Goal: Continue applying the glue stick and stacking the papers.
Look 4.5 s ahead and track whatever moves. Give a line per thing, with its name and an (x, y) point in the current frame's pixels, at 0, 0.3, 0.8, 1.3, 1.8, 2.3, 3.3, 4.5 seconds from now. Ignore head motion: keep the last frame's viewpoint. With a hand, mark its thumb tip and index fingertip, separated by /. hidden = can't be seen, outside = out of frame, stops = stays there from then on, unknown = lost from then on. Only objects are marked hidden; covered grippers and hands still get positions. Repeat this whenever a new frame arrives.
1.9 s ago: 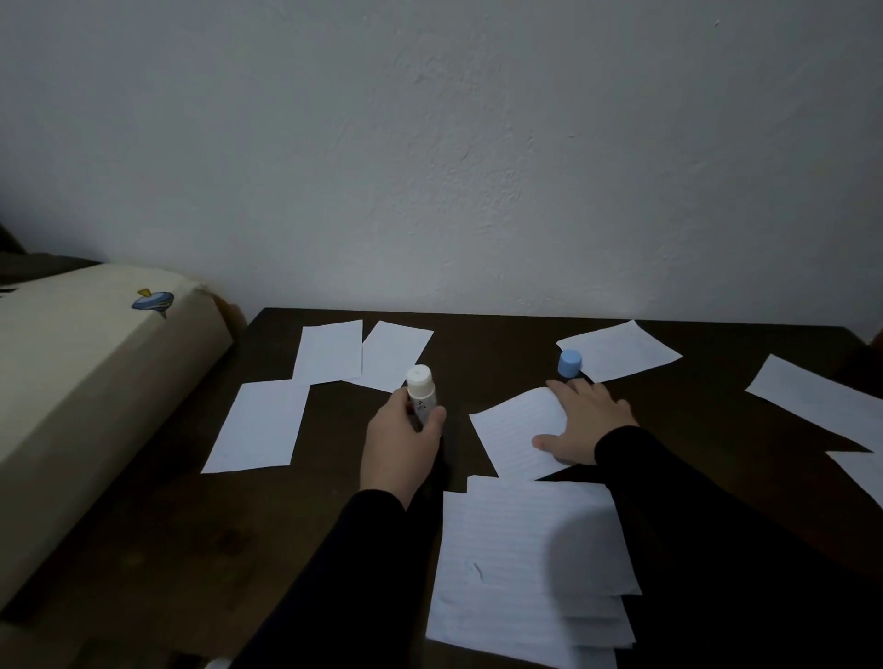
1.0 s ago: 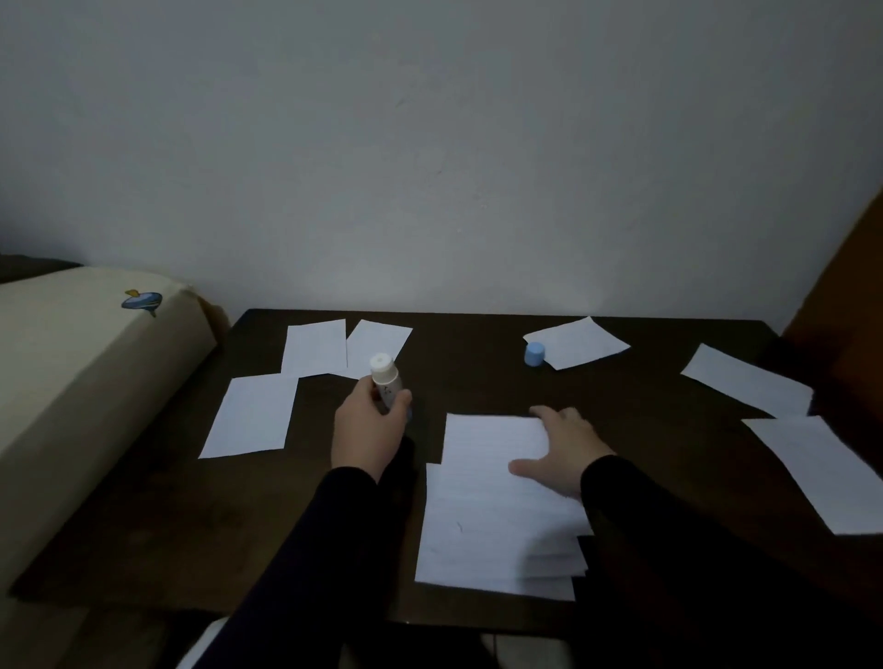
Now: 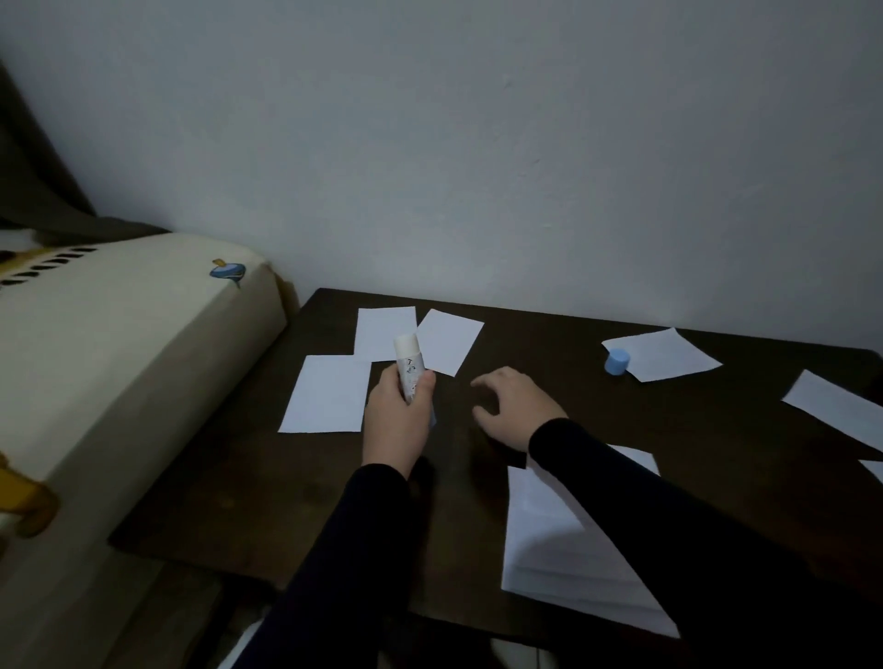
white and blue glue stick: (413, 375) (387, 371) (402, 367) (471, 359) (501, 371) (548, 371) (593, 393) (481, 344)
small white paper piece: (446, 341) (446, 341) (469, 359) (509, 377) (536, 392) (556, 405) (530, 396) (541, 402)
left hand: (428, 368)/(404, 361) (402, 362)/(381, 357) (416, 359)/(398, 354) (487, 354)/(466, 344) (518, 367)/(499, 364) (563, 376)/(550, 367) (612, 398)/(601, 392) (496, 340)/(486, 337)
right hand: (472, 406)/(469, 379) (453, 379)/(452, 358) (435, 403)/(464, 388) (514, 403)/(524, 375) (550, 425)/(567, 415) (583, 438)/(579, 399) (595, 427)/(587, 405) (594, 427)/(578, 396)

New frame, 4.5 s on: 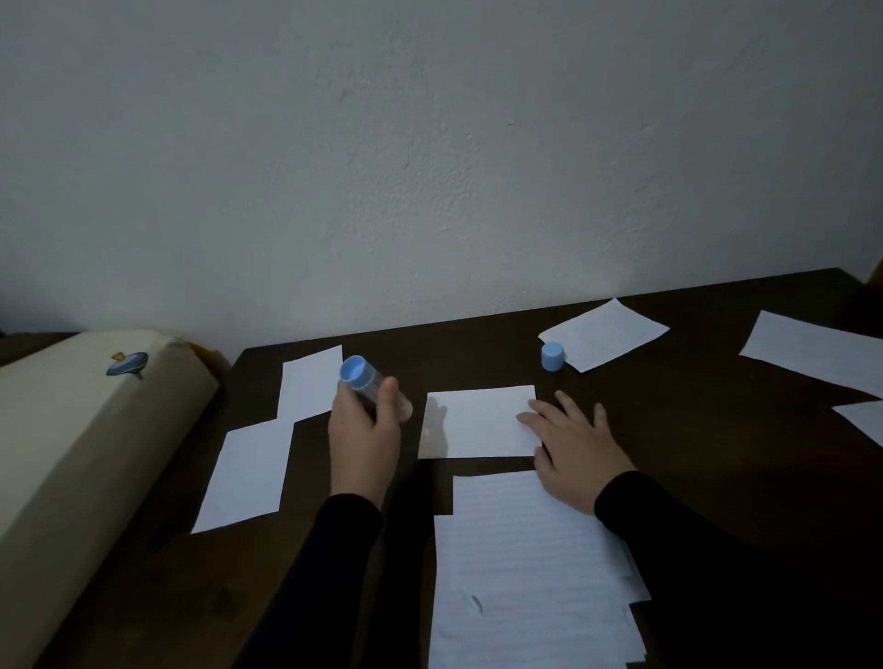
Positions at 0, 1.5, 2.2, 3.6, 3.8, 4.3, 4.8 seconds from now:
white and blue glue stick: (375, 388) (428, 397) (506, 426) (429, 389) (447, 396) (475, 408) (518, 414)
small white paper piece: (480, 422) (490, 420) (487, 415) (507, 418) (505, 419) (496, 424) (477, 422)
left hand: (391, 379)/(381, 378) (446, 386)/(443, 385) (510, 451)/(519, 425) (453, 405)/(432, 379) (472, 412)/(451, 385) (502, 423)/(483, 395) (535, 432)/(524, 403)
right hand: (534, 442)/(515, 408) (492, 440)/(489, 413) (528, 454)/(510, 424) (550, 427)/(550, 397) (524, 441)/(539, 429) (542, 431)/(526, 398) (535, 438)/(528, 423)

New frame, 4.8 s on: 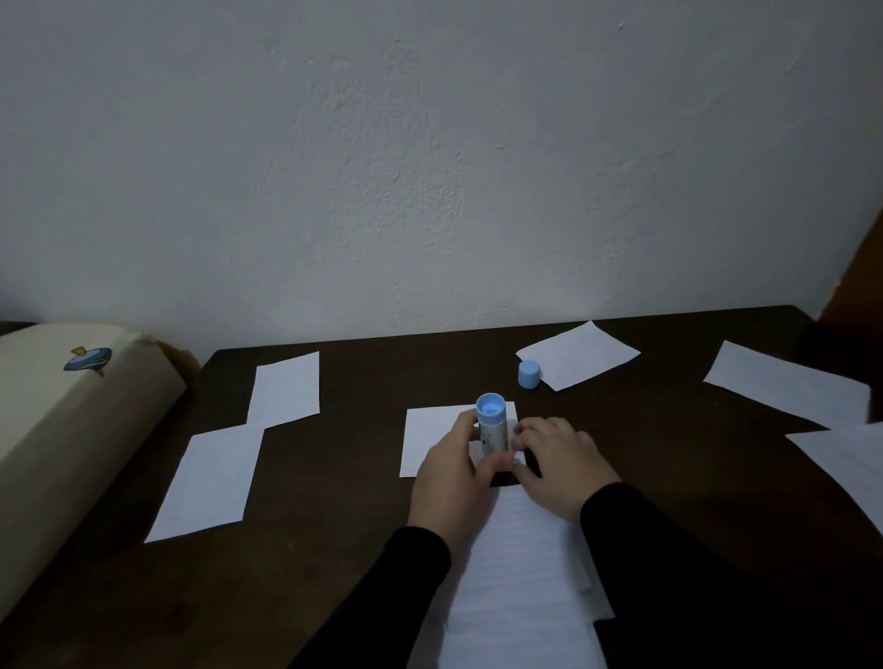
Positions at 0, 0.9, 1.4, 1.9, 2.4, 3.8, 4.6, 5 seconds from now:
white and blue glue stick: (494, 429) (406, 411) (366, 398) (375, 392) (391, 396) (408, 396) (428, 427) (486, 423)
small white paper piece: (453, 436) (467, 433) (466, 421) (468, 431) (476, 431) (485, 440) (476, 426) (469, 417)
left hand: (510, 448)/(500, 419) (416, 430)/(411, 402) (388, 402)/(358, 383) (400, 396)/(364, 374) (418, 404)/(385, 375) (435, 407)/(411, 382) (445, 418)/(433, 412) (502, 440)/(502, 415)
right hand: (509, 454)/(503, 439) (510, 456)/(502, 439) (509, 456)/(492, 421) (476, 446)/(485, 418) (504, 426)/(524, 397) (524, 427)/(525, 435) (512, 436)/(521, 452) (507, 461)/(497, 427)

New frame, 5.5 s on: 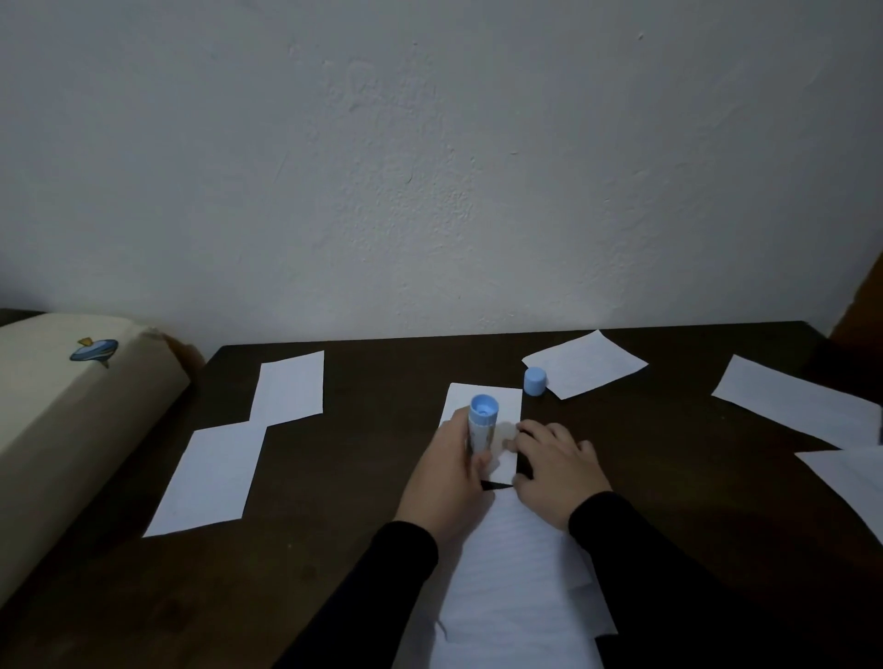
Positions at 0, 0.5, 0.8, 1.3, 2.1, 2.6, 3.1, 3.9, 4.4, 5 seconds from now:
white and blue glue stick: (481, 429) (416, 409) (397, 398) (376, 410) (379, 419) stops
small white paper piece: (486, 430) (483, 432) (480, 431) (475, 433) (484, 442) (499, 440) (506, 440) (509, 442) (511, 457) (511, 457)
white paper piece with curled corner: (586, 364) (586, 364) (586, 364) (586, 364) (586, 364) (591, 368) (620, 407) (643, 431) (552, 374) (488, 395)
left hand: (488, 455)/(498, 429) (431, 431)/(395, 368) (423, 411)/(396, 374) (393, 413)/(382, 409) (479, 459)/(460, 427) (474, 458)/(463, 427) (475, 458)/(465, 425) (471, 457)/(467, 425) (480, 422)/(477, 401) (432, 406)/(448, 415)
right hand: (514, 469)/(500, 438) (515, 468)/(500, 436) (513, 469)/(500, 436) (478, 463)/(484, 437) (509, 441)/(526, 424) (544, 422)/(555, 400) (563, 425)/(573, 394) (590, 420)/(602, 391) (549, 375)/(553, 346) (516, 406)/(551, 378)

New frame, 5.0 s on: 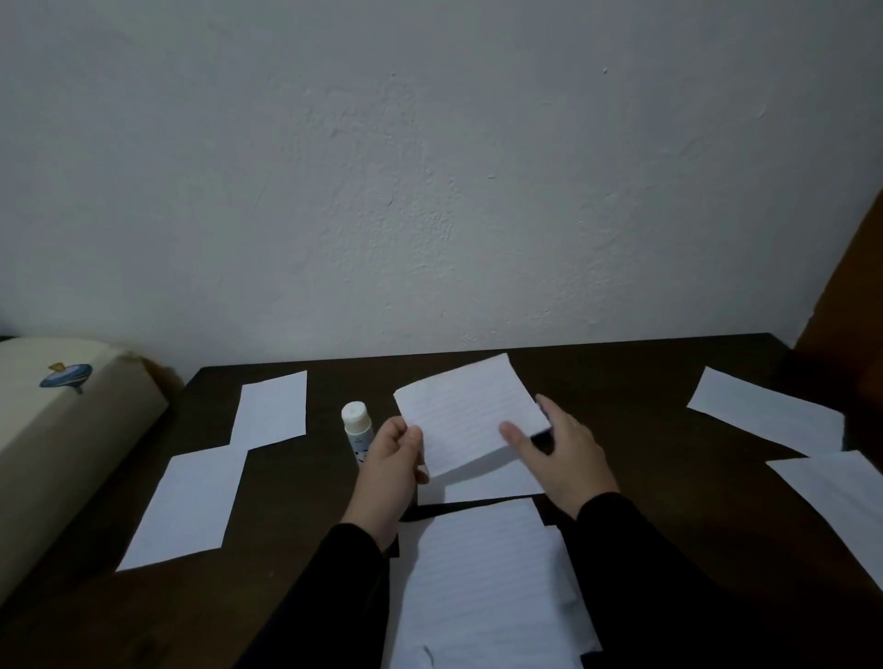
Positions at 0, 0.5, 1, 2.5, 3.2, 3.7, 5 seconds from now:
white and blue glue stick: (360, 437) (360, 437) (360, 437) (360, 437) (360, 437) (364, 434) (335, 481)
white paper piece with curled corner: (469, 414) (477, 443) (478, 460) (477, 462) (475, 463) (472, 464) (493, 529)
left hand: (414, 426)/(430, 435) (431, 445)/(417, 426) (435, 458)/(437, 456) (438, 494)/(428, 450) (378, 461)/(341, 440) (381, 444)/(365, 430) (360, 496)/(337, 467)
right hand: (498, 423)/(531, 394) (531, 443)/(536, 444) (528, 454)/(536, 456) (502, 481)/(519, 439) (493, 462)/(501, 429) (486, 470)/(500, 418) (506, 550)/(498, 509)

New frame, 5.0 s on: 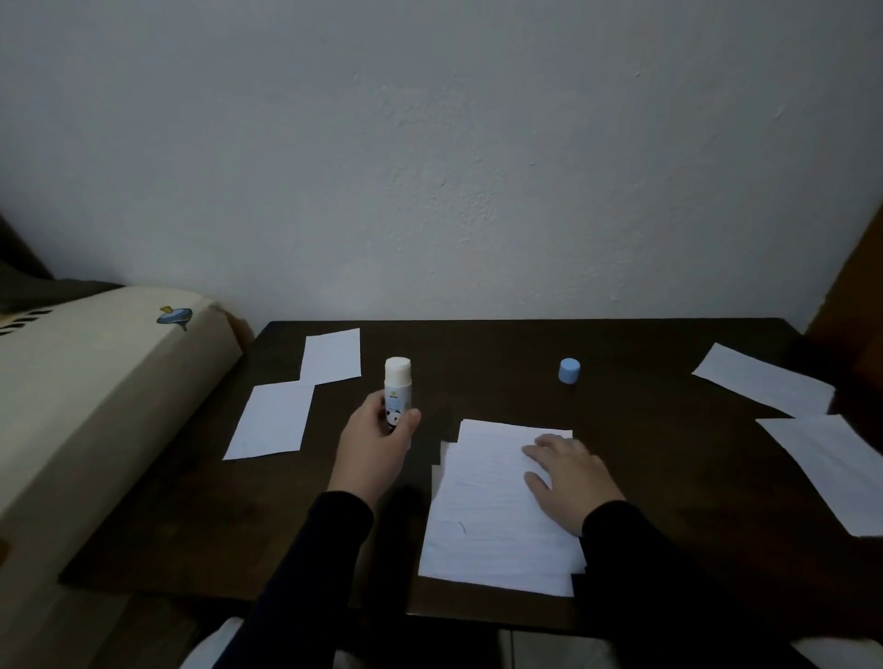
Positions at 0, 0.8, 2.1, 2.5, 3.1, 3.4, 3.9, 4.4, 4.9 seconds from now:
white and blue glue stick: (397, 395) (335, 407) (282, 384) (318, 364) (430, 370) (452, 372) (482, 371) (516, 378) (478, 365)
small white paper piece: (331, 356) (331, 356) (329, 357) (378, 357) (490, 383) (496, 386) (500, 386) (487, 379) (502, 386)
left hand: (415, 407)/(397, 388) (353, 415)/(330, 400) (294, 378)/(282, 381) (332, 360)/(320, 361) (442, 373)/(427, 367) (464, 374)/(456, 367) (494, 377)/(485, 368) (520, 393)/(529, 370) (485, 378)/(480, 342)
right hand: (525, 465)/(520, 438) (422, 442)/(411, 425) (352, 370)/(362, 361) (410, 360)/(408, 341) (529, 380)/(521, 360) (521, 399)/(528, 375) (515, 420)/(522, 381) (522, 412)/(521, 383) (522, 410)/(523, 386)

